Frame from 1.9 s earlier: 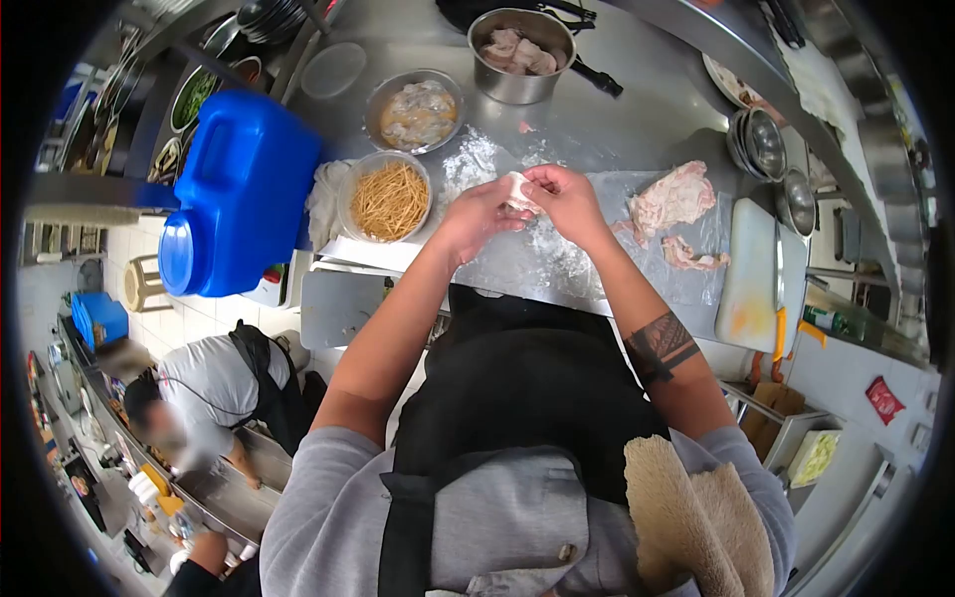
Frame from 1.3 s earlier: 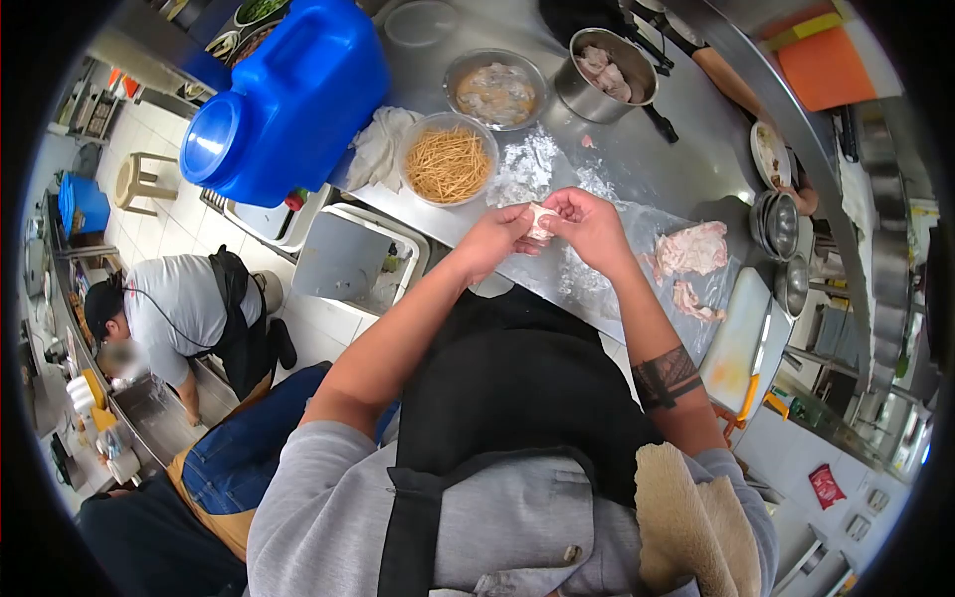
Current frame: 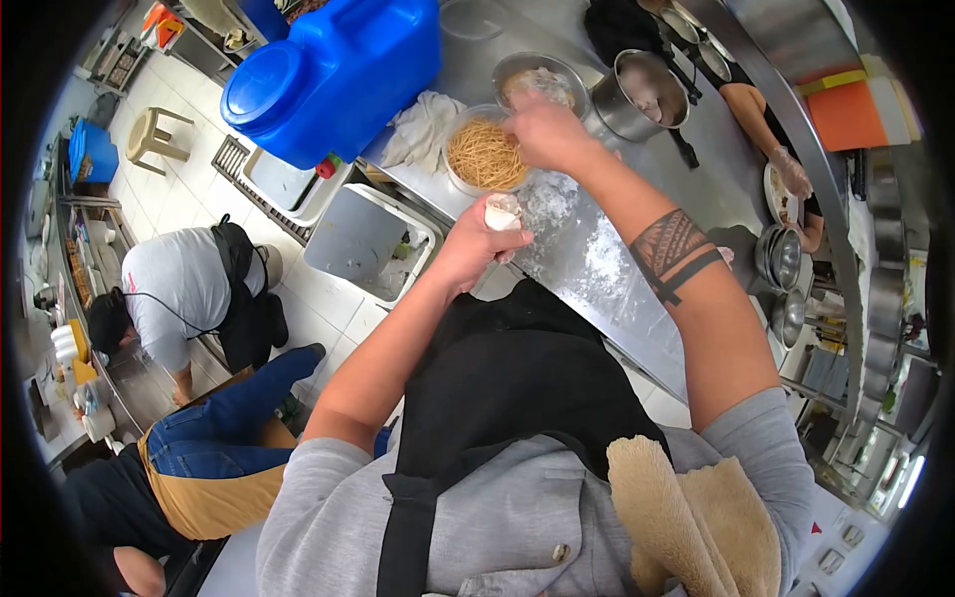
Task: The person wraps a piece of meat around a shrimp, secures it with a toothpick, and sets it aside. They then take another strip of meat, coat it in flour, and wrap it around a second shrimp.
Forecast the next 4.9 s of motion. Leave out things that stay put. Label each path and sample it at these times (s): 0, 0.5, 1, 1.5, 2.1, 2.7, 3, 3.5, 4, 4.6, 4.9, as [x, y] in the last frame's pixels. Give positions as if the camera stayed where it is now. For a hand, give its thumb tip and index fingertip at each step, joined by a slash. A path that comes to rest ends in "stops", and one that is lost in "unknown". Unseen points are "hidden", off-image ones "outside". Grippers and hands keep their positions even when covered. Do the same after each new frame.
bacon-wrapped shrimp: [503, 213] [492, 195] [543, 185] [559, 186] [565, 181] [583, 180] [591, 176] [590, 189] [596, 191] hidden hidden
toothpick: hidden [539, 142] [565, 204] [570, 201] hidden hidden hidden hidden hidden hidden hidden
left hand: [530, 230]/[522, 205] [459, 163]/[503, 172] [530, 155]/[546, 154] [553, 158]/[569, 159] [558, 152]/[578, 158] [581, 162]/[594, 159] [576, 164]/[585, 146] [586, 181]/[591, 171] [591, 180]/[595, 165] [571, 204]/[572, 189] [575, 240]/[577, 239]
right hand: [524, 136]/[513, 131] [560, 147]/[551, 143] [585, 215]/[585, 215] [580, 204]/[582, 207] [587, 213]/[584, 219] [585, 200]/[577, 205] [596, 202]/[581, 203] [598, 213]/[588, 217] [604, 212]/[594, 219] [672, 192]/[666, 198] [676, 321]/[676, 316]

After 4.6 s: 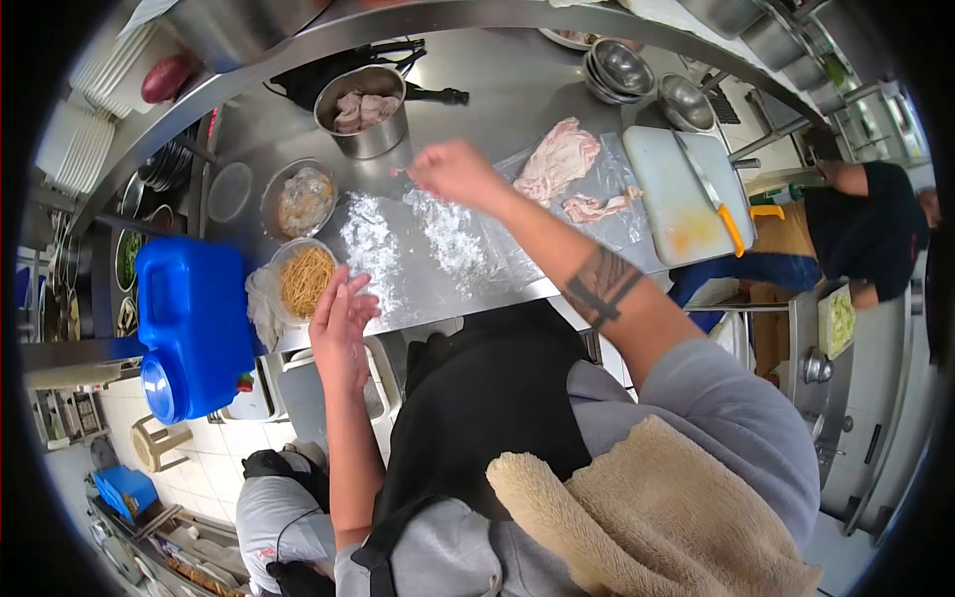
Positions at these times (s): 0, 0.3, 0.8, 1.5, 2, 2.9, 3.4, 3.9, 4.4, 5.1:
long bacon strip: [600, 206] [600, 206] [590, 207] [574, 214] [552, 219] [610, 215] [671, 201] [490, 251] [412, 241] [404, 223]
left hand: [340, 285]/[345, 264] [390, 288]/[397, 281] [529, 262]/[527, 254] [570, 217]/[569, 224] [549, 224]/[545, 221] [596, 212]/[584, 226] [562, 210]/[560, 191] [459, 235]/[459, 237] [391, 193]/[393, 182] [420, 281]/[411, 265]
right hand: [418, 171]/[421, 178] [561, 234]/[559, 229] [619, 206]/[614, 200] [579, 214]/[575, 207] [572, 209]/[570, 204] [650, 203]/[644, 201] [675, 185]/[671, 192] [515, 257]/[511, 258] [429, 284]/[434, 296] [571, 210]/[571, 207]

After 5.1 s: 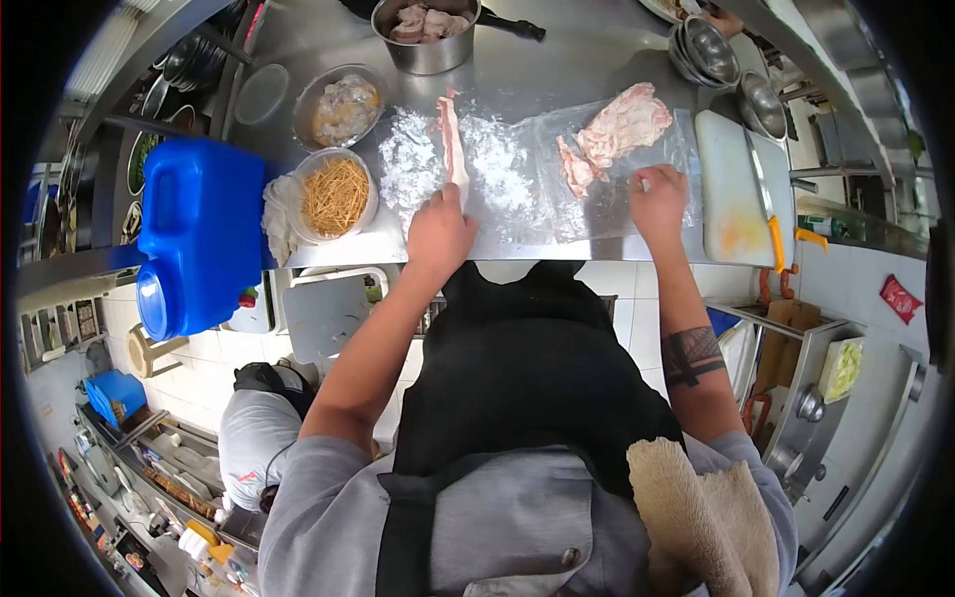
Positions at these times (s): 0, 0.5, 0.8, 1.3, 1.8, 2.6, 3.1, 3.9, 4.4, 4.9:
long bacon strip: [452, 149] [452, 168] stops
short bacon scrap: [575, 167] [569, 160] [582, 174] [610, 191] [598, 210] [608, 199] [627, 197] stops
left hand: [460, 215]/[453, 196] [467, 251]/[469, 239] [473, 236]/[465, 212] [605, 186]/[605, 164] [575, 219]/[571, 222] [585, 168]/[590, 166] [614, 134]/[607, 111] [629, 150]/[629, 115] stops
right hand: [636, 177]/[636, 174] [579, 171]/[582, 158] [602, 165]/[596, 157] [627, 184]/[617, 175] [628, 193]/[626, 190] [635, 173]/[631, 158] [637, 136]/[635, 118] [668, 115]/[671, 116] [676, 118]/[676, 119] [660, 119]/[666, 118]

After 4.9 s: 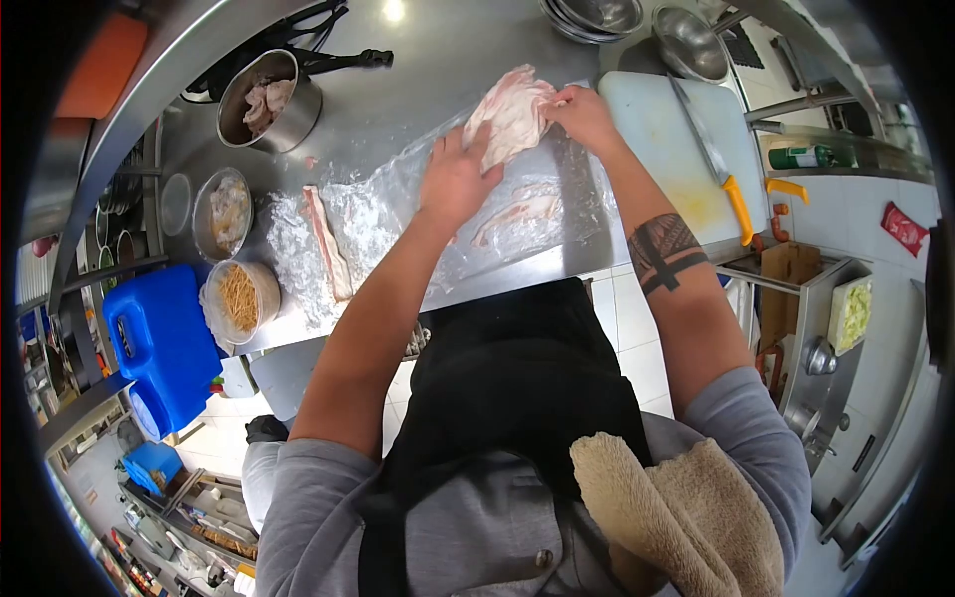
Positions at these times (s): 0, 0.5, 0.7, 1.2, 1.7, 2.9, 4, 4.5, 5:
pile of bacon slices: [510, 115] [508, 115] [508, 116] [505, 118] [504, 120] [509, 126] [517, 137] [505, 130] [470, 123]
left hand: [498, 164]/[488, 121] [497, 163]/[488, 121] [496, 165]/[486, 122] [494, 165]/[485, 123] [492, 167]/[483, 123] [493, 175]/[485, 132] [487, 187]/[482, 132] [494, 205]/[501, 162] [470, 194]/[484, 138]
right hand: [542, 106]/[554, 100] [538, 103]/[548, 109] [541, 111]/[548, 113] [528, 106]/[537, 100] [531, 117]/[537, 105] [529, 138]/[529, 126] [511, 187]/[521, 167] [510, 198]/[514, 188] [562, 220]/[557, 195]

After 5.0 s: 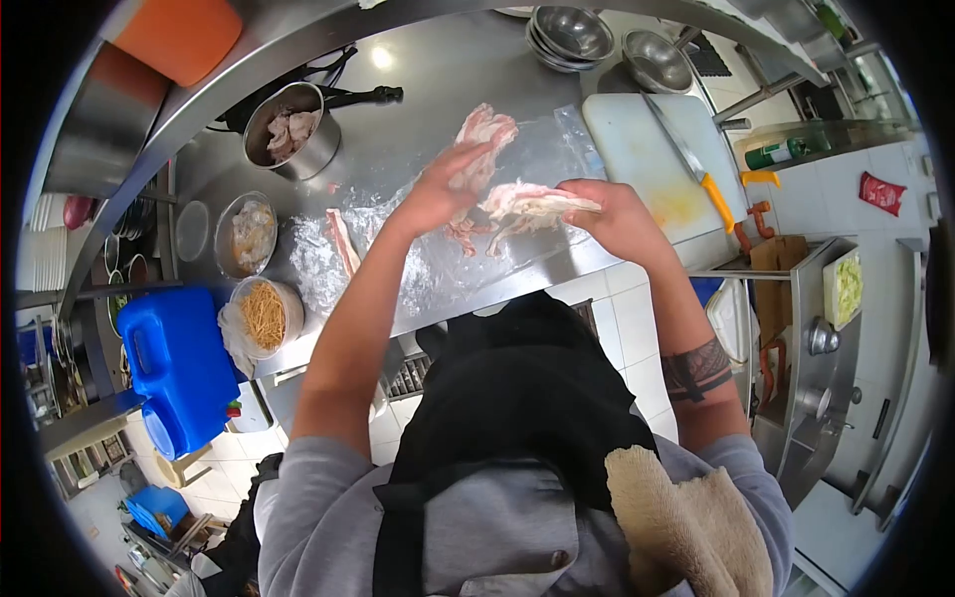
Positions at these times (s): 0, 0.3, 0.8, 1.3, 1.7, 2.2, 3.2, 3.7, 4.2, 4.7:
long bacon strip: hidden hidden hidden hidden hidden hidden hidden [527, 189] [579, 178] [550, 174]
crumpled bacon slices: [534, 201] [523, 190] [499, 190] [491, 195] [493, 195] [486, 187] [485, 190] [467, 198] [450, 200] [460, 203]
left hand: [486, 203]/[494, 156] [521, 208]/[526, 201] [510, 197]/[509, 198] [467, 168]/[495, 166] [476, 182]/[495, 184] [485, 193]/[490, 204] [476, 194]/[480, 191] [448, 202]/[450, 194] [412, 215]/[415, 202] [520, 197]/[513, 185]
right hand: [568, 211]/[561, 193] [536, 190]/[531, 162] [516, 189]/[511, 173] [490, 196]/[497, 168] [497, 195]/[499, 176] [500, 190]/[498, 173] [503, 179]/[493, 177] [544, 158]/[532, 157] [636, 149]/[625, 145] [584, 138]/[565, 135]

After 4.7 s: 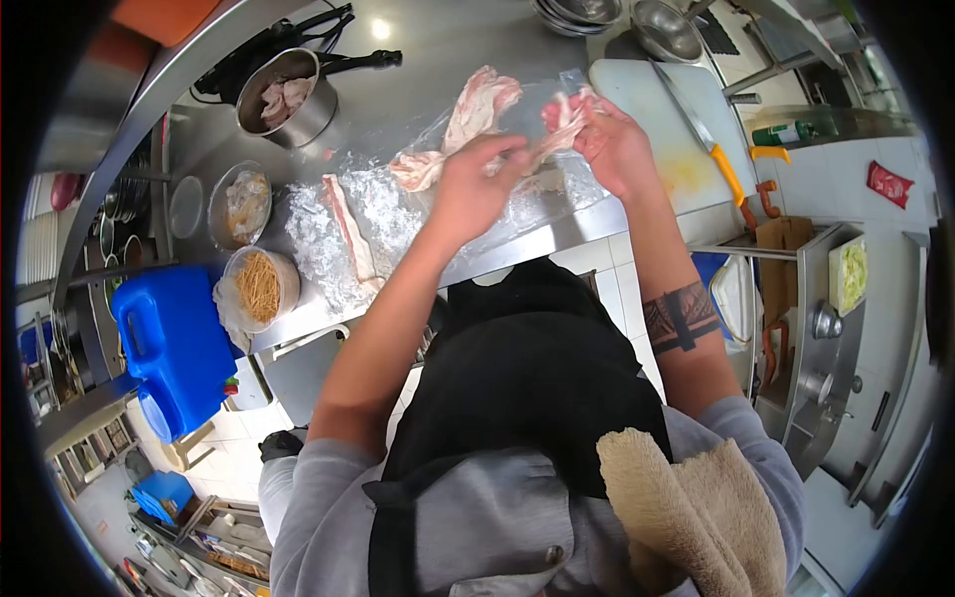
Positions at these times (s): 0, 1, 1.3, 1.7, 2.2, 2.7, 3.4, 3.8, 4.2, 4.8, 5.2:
long bacon strip: [558, 131] [460, 130] [402, 139] [413, 145] [367, 163] [355, 231] [343, 232] [326, 222] [323, 229] [327, 254] [327, 247]
thin bacon strip: hidden [564, 122] [556, 147] [523, 150] [523, 150] [523, 150] [523, 150] [523, 150] [523, 150] hidden hidden
left hand: [526, 153]/[519, 142] [387, 137]/[415, 135] [347, 143]/[372, 129] [370, 131]/[389, 124] [351, 149]/[347, 139] [330, 200]/[339, 202] [333, 181]/[319, 178] [336, 218]/[331, 205] [352, 265]/[346, 244] [365, 324]/[360, 302] [362, 325]/[364, 300]
right hand: [593, 96]/[573, 93] [600, 109]/[589, 110] [602, 131]/[605, 123] [476, 145]/[460, 120] [521, 141]/[514, 124] [381, 254]/[379, 260] [354, 279]/[374, 298] [356, 285]/[340, 271] [373, 308]/[370, 305] [250, 209]/[242, 201] [247, 209]/[248, 202]

